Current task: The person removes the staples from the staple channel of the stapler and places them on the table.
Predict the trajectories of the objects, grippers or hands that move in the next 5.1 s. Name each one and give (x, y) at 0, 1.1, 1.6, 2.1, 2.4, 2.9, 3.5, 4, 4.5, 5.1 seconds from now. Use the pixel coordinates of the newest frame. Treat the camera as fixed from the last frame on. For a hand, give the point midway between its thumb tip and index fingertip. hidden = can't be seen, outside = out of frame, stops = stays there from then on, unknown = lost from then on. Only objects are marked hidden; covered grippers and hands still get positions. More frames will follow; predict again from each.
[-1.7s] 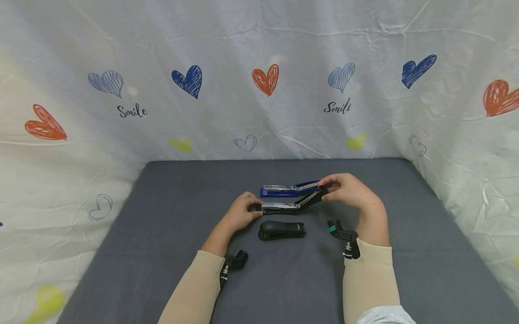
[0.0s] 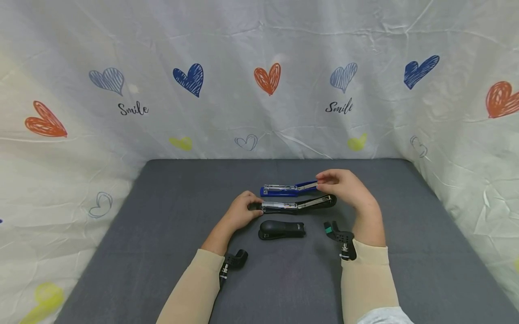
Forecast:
black stapler: (291, 207) (291, 207) (288, 209) (280, 208) (280, 208) (280, 208) (281, 209) (283, 209) (283, 208) (293, 208)
silver staple strip: (277, 204) (277, 204) (277, 204) (276, 204) (276, 204) (275, 204) (272, 204) (274, 201) (274, 199) (298, 199)
right hand: (315, 182) (287, 197) (283, 206) (280, 210) (281, 210) (282, 208) (275, 203) (276, 201) (276, 200) (301, 199)

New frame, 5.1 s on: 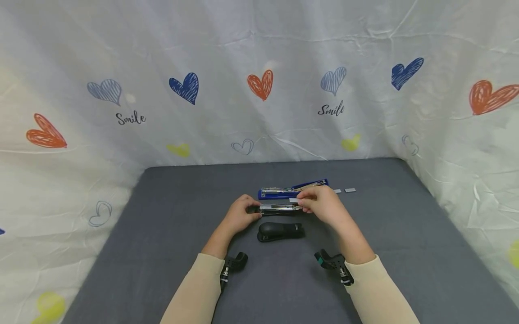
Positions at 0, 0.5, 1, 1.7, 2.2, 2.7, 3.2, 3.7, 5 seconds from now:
silver staple strip: (294, 200) (312, 193) (322, 191) (339, 191) (341, 199) (337, 209) stops
right hand: (296, 200) (316, 194) (327, 191) (344, 191) (343, 200) (340, 209) (340, 206) (336, 192) (288, 195)

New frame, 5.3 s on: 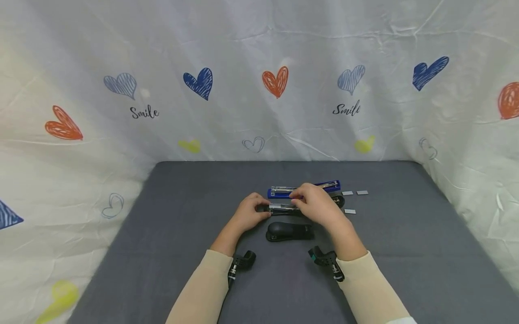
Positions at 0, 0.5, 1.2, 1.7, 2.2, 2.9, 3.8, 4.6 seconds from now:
black stapler: (294, 211) (283, 211) (281, 211) (316, 205) (316, 205) (297, 210) stops
silver staple strip: (275, 206) (275, 206) (276, 207) (273, 205) (271, 201) (286, 196) (314, 188) (349, 187)
right hand: (289, 200) (281, 210) (279, 209) (274, 204) (273, 202) (288, 195) (319, 187) (353, 186)

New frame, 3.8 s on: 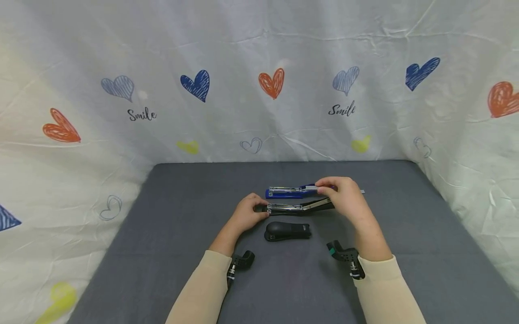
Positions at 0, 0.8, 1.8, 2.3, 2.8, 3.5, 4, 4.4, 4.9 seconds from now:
black stapler: (297, 210) (297, 209) (301, 209) (302, 210) (301, 209) (301, 209) (301, 209) (300, 209) (283, 208)
silver staple strip: (311, 187) (345, 186) (365, 204) (363, 210) stops
right hand: (316, 187) (349, 185) (368, 204) (366, 209) (367, 200) (352, 187) (328, 191) (308, 199) (281, 219)

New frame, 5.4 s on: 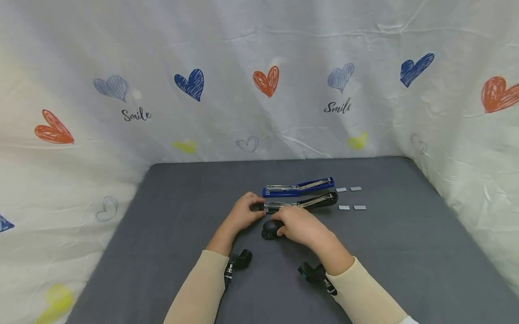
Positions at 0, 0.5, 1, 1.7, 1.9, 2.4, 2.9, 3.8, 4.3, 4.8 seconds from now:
black stapler: (275, 229) (275, 229) (268, 230) (270, 229) (272, 230) (285, 234) (289, 235) (294, 234) stops
left hand: (264, 207) (260, 209) (264, 234) stops
right hand: (272, 226) (271, 227) (266, 231) (264, 226) (266, 226) (289, 218) (308, 220) (330, 229) (322, 223) (308, 219)

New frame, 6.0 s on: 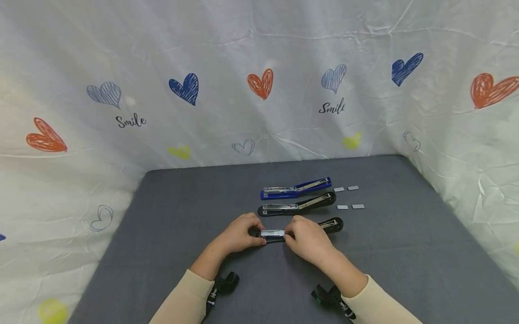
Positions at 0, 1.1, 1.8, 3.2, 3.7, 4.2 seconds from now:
black stapler: (282, 237) (286, 237) (293, 235) stops
silver staple strip: (279, 232) (280, 230) (292, 222) (343, 213) (353, 216) (348, 226)
right hand: (283, 236) (282, 229) (296, 223) (345, 214) (356, 218) (353, 228)

